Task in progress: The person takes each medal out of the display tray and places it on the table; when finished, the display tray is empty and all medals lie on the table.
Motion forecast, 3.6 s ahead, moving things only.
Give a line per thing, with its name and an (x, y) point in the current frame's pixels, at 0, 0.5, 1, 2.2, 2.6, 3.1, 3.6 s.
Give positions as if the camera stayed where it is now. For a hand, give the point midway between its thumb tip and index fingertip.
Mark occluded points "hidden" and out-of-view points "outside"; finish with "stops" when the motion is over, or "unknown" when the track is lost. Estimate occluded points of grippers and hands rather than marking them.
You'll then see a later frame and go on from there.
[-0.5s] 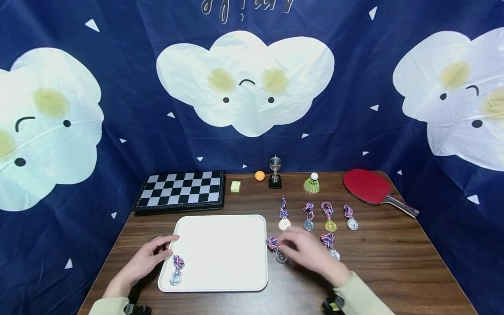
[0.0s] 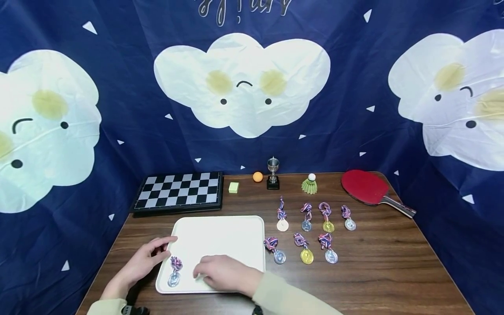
silver medal with striped ribbon: (174, 275) (172, 275) (177, 274) (209, 261) (254, 242) (308, 234) (347, 248)
right hand: (192, 279) (163, 280) (167, 283) (202, 266) (248, 247) (303, 239) (343, 252)

